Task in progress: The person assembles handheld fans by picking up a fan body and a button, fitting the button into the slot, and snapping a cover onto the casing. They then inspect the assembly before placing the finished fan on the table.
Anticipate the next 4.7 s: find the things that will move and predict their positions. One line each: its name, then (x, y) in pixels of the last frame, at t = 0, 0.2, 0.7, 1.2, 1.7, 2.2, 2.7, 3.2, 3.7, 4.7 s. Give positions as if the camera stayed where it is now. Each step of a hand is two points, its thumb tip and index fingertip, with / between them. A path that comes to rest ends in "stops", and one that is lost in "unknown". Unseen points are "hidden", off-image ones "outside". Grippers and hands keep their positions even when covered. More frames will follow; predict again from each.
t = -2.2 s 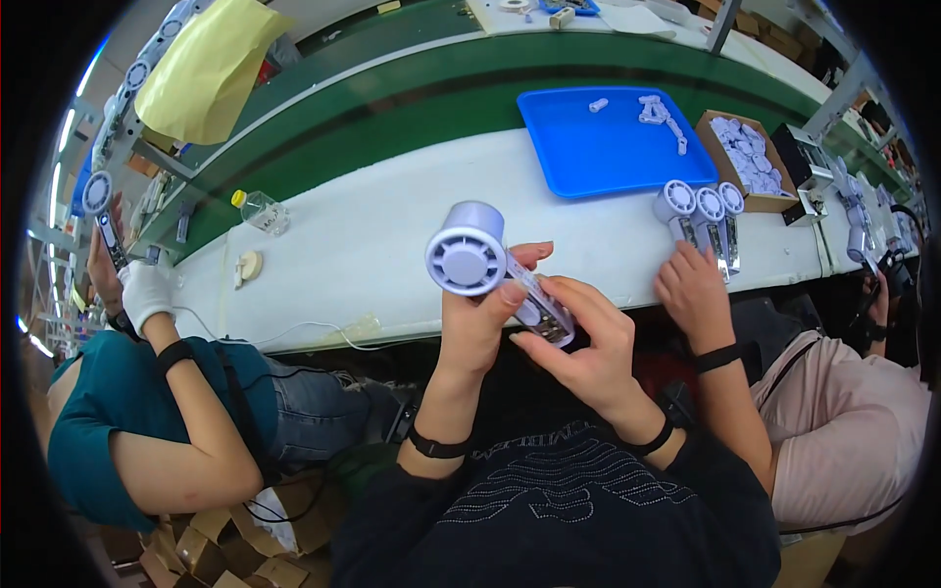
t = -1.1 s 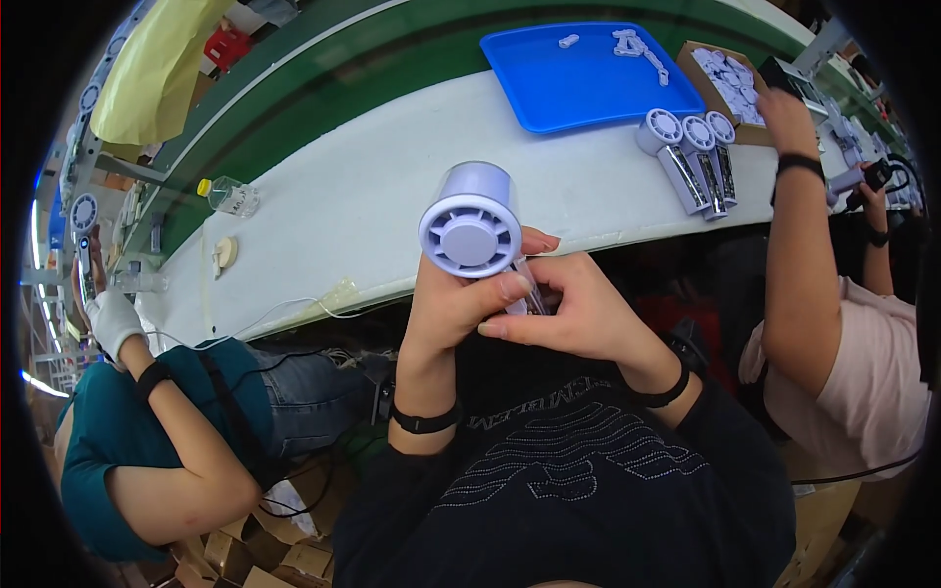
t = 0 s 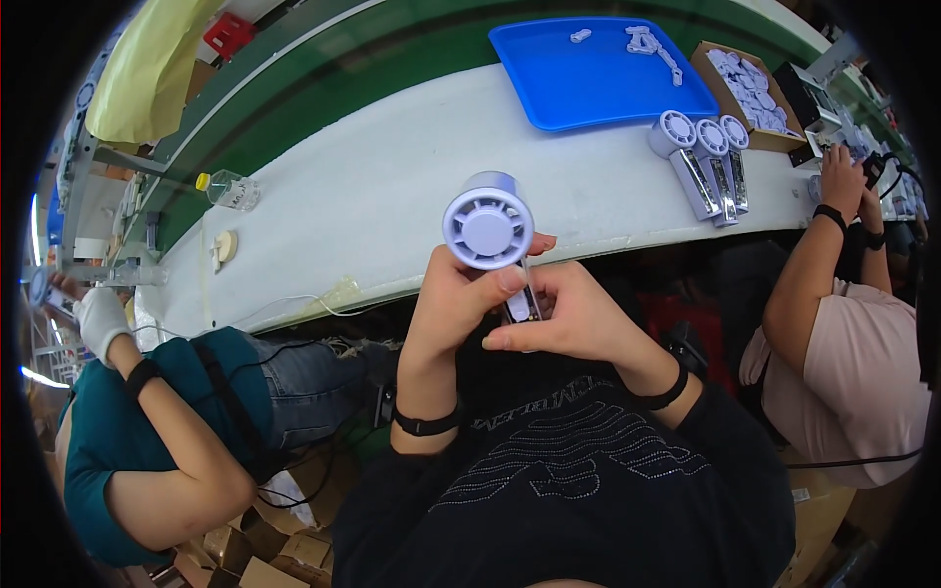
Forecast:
lavender handheld fan: (498, 250) (518, 242) (553, 256) (552, 258) (428, 222) (345, 220) (331, 220) hidden hidden hidden
lavender handheld fan: (684, 159) (684, 159) (684, 159) (684, 159) (684, 159) (684, 159) (677, 138) (567, 180) (503, 204) (521, 206)
small lavender button cover: (579, 35) (579, 35) (579, 35) (579, 35) (579, 35) (584, 47) (701, 144) (643, 204) (546, 184) (522, 205)
left hand: (526, 276)/(528, 228) (560, 339)/(544, 236) (624, 350)/(558, 258) (613, 337)/(563, 263) (456, 221)/(456, 213) (359, 215)/(334, 220) (649, 144)/(656, 100) (545, 210)/(520, 148) (493, 215)/(466, 173) (500, 216)/(506, 197)
right hand: (499, 341)/(505, 319) (504, 338)/(505, 313) (525, 348)/(506, 297) (529, 341)/(511, 288) (544, 266)/(546, 220) (589, 55)/(574, 43) (690, 154)/(696, 132) (636, 199)/(637, 172) (542, 204)/(539, 176) (535, 220)/(532, 203)

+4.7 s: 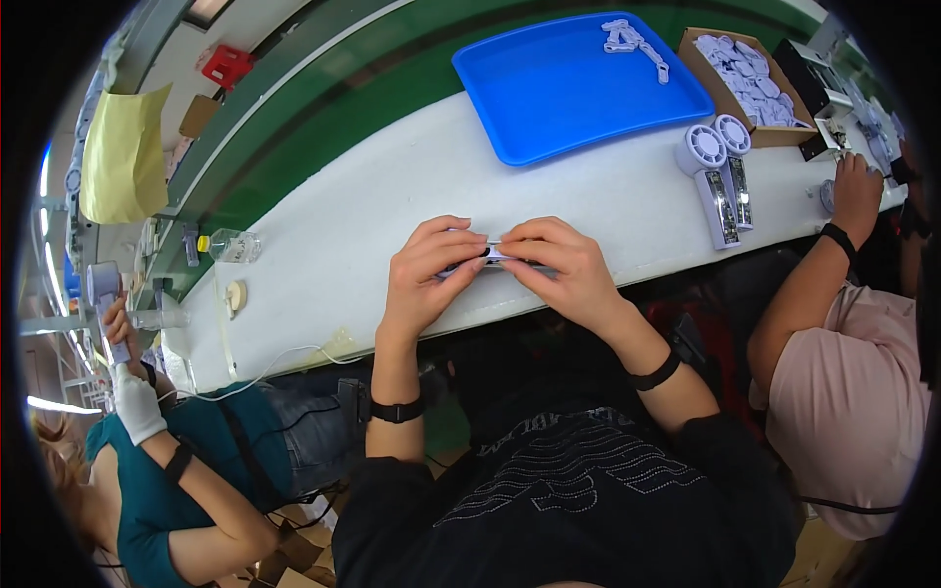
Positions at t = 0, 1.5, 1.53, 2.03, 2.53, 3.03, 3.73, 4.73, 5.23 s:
lavender handheld fan: (487, 260) (480, 260) (482, 260) (481, 262) (475, 263) (455, 291) (453, 327) (445, 350) (454, 334)
small lavender button cover: (494, 253) (489, 257) (490, 256) (495, 248) (493, 252) (478, 296) hidden (467, 398) (471, 381)
left hand: (477, 263)/(479, 245) (480, 286)/(484, 261) (482, 286)/(486, 259) (486, 270)/(488, 241) (488, 265)/(491, 235) (464, 291)/(465, 281) (485, 369)/(503, 295) (496, 356)/(497, 305) (482, 358)/(510, 311)
right hand: (511, 267)/(504, 249) (518, 283)/(505, 255) (519, 282)/(505, 254) (525, 268)/(514, 237) (516, 264)/(511, 233) (510, 317)/(505, 276) (476, 377)/(480, 347) (464, 402)/(471, 367) (477, 380)/(478, 355)

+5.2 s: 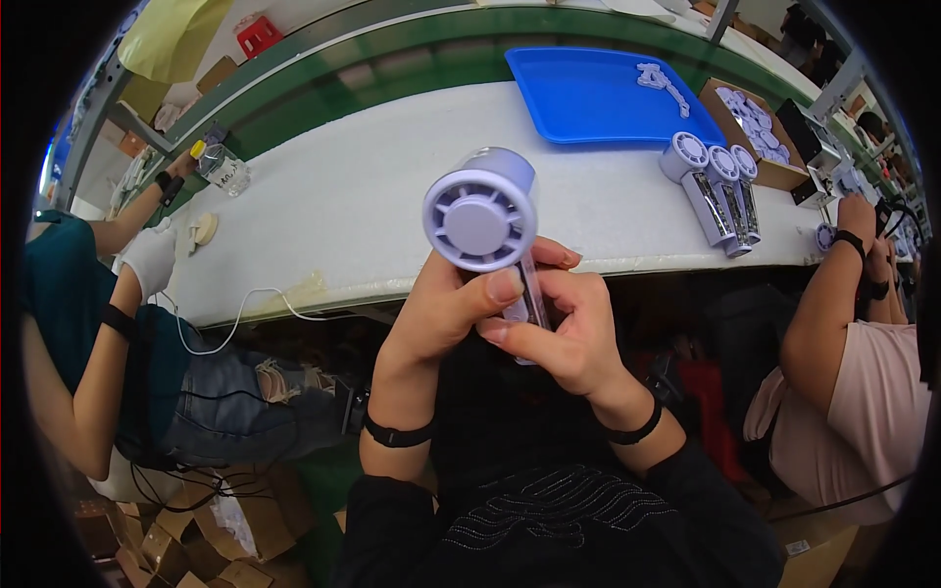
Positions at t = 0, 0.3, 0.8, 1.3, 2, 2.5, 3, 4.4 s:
lavender handheld fan: (496, 247) (410, 236) (328, 204) (327, 199) hidden hidden hidden hidden
lavender handheld fan: (697, 182) (697, 182) (697, 182) (697, 182) (697, 182) (683, 171) (561, 186) (500, 235)
small lavender button cover: (513, 301) (419, 286) (356, 239) (318, 210) hidden hidden hidden hidden
small lavender button cover: hidden hidden hidden (587, 123) (672, 159) (726, 211) (666, 185) (521, 215)
left hand: (524, 283)/(546, 256) (431, 250)/(454, 236) (341, 210)/(316, 203) (531, 137)/(528, 124) (643, 141)/(639, 128) (678, 170)/(699, 132) (558, 202)/(551, 138) (502, 229)/(507, 210)
right hand: (491, 336)/(492, 311) (506, 259)/(518, 248) (624, 86)/(631, 79) (601, 113)/(601, 107) (683, 180)/(675, 167) (738, 222)/(730, 208) (679, 199)/(677, 184) (542, 231)/(532, 213)

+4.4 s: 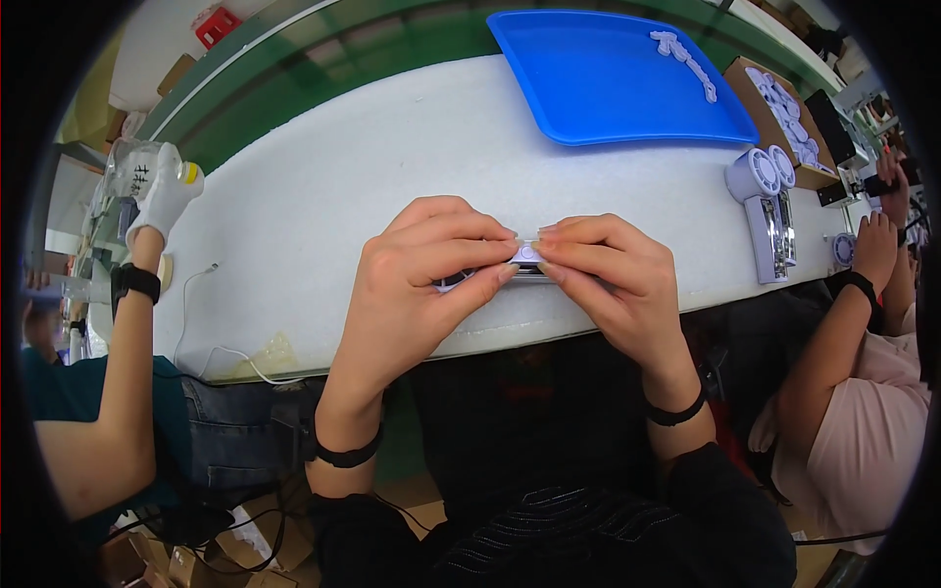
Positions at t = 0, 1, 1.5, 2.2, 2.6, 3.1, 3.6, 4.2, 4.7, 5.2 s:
lavender handheld fan: (497, 269) (492, 247) (509, 230) (398, 329) (409, 350) (426, 360) (407, 297) (291, 250) stops
small lavender button cover: (525, 251) (531, 250) (515, 210) (483, 341) (485, 364) hidden hidden hidden (279, 269) (279, 269)
small lavender button cover: (710, 93) (710, 93) (710, 93) (710, 93) (710, 93) (710, 93) hidden hidden (584, 132) (680, 329)
left hand: (501, 272)/(506, 248) (500, 276)/(515, 238) (499, 239)/(501, 147) (438, 325)/(462, 271) (464, 427)/(502, 331) (479, 425)/(517, 351) (439, 323)/(441, 265) (318, 201)/(276, 178) (516, 63)/(491, 29) (692, 191)/(723, 142)
right hand: (551, 267)/(539, 249) (547, 283)/(534, 229) (553, 257)/(555, 212) (479, 406)/(484, 336) (471, 453)/(461, 400) (452, 471)/(461, 427) (510, 317)/(523, 274) (680, 93)/(680, 93) (587, 171)/(599, 130) (676, 347)/(707, 300)

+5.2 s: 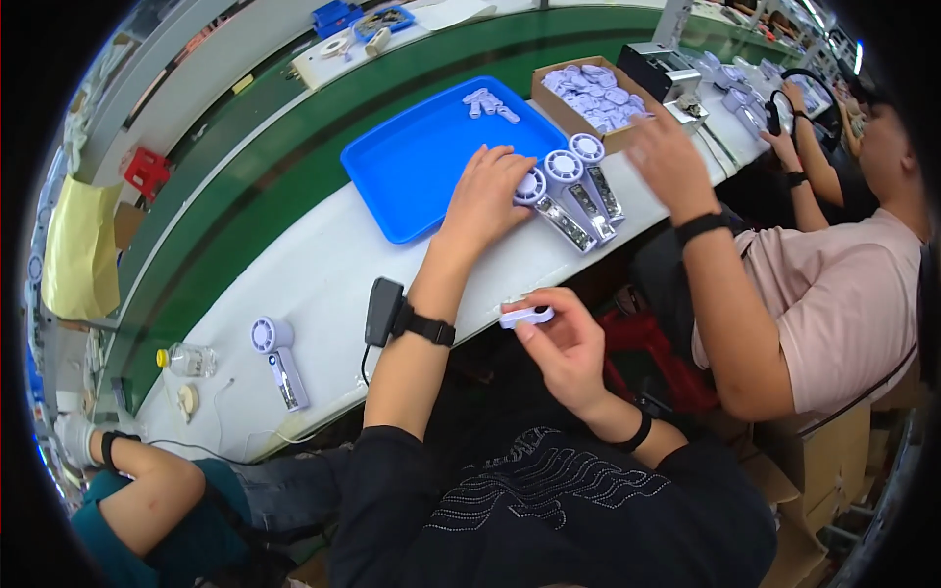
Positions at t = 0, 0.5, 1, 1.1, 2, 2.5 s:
lavender handheld fan: (550, 204) (405, 316) (393, 320) (392, 323) (402, 322) (404, 316)
small lavender button cover: (525, 316) (466, 284) (403, 305) (406, 307) (419, 313) (423, 314)
left hand: (522, 211)/(529, 164) (405, 331)/(371, 297) (411, 316)/(403, 294) (412, 319)/(403, 297) (415, 328)/(412, 315) (419, 342)/(414, 318)
right hand: (516, 330)/(521, 293) (469, 298)/(461, 274) (430, 304)/(410, 291) (440, 308)/(419, 296) (445, 323)/(431, 311) (443, 331)/(431, 308)

